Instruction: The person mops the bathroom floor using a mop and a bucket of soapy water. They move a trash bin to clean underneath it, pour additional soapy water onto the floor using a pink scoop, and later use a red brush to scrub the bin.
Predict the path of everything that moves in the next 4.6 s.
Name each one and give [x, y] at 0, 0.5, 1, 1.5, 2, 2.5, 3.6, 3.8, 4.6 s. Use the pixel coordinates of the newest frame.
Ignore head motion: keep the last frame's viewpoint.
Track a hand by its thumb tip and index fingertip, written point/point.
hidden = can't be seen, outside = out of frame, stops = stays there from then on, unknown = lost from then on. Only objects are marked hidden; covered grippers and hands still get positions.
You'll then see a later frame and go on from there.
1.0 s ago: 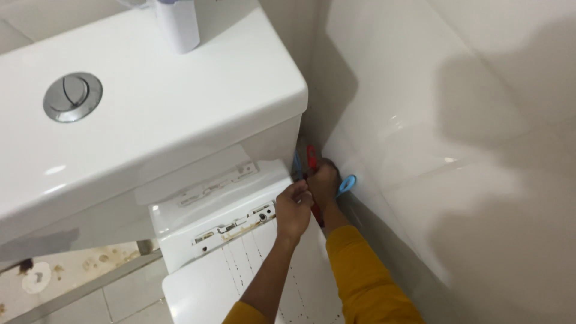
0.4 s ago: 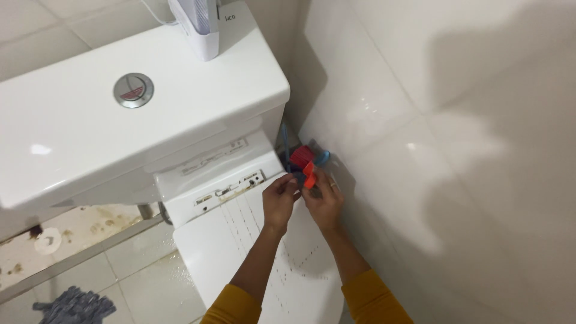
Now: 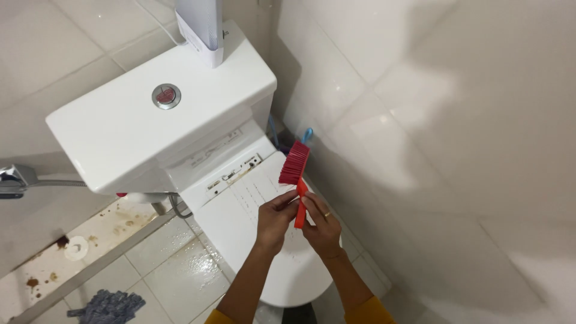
red scrub brush: [298, 177] [300, 262] outside outside outside outside outside outside outside
left hand: [296, 200]/[297, 191] [295, 299]/[299, 275] outside outside outside outside outside outside outside
right hand: [303, 208]/[305, 196] [304, 316]/[301, 299] outside outside outside outside outside outside outside

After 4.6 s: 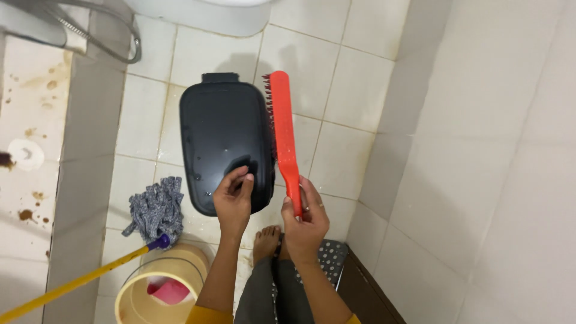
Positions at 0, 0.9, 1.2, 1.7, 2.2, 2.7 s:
red scrub brush: [285, 144] [228, 129] [194, 124] [114, 126] [118, 131] [266, 105]
black lidded trash bin: [226, 147] [207, 136] [166, 132] [82, 135] [70, 144] [70, 144]
left hand: [252, 178]/[249, 169] [198, 161]/[180, 149] [172, 165]/[160, 151] [107, 172]/[94, 160] [132, 186]/[127, 180] [244, 130]/[242, 120]
right hand: [289, 198]/[304, 178] [242, 153]/[256, 133] [211, 145]/[226, 122] [140, 142]/[158, 115] [148, 174]/[149, 162] [258, 152]/[258, 146]

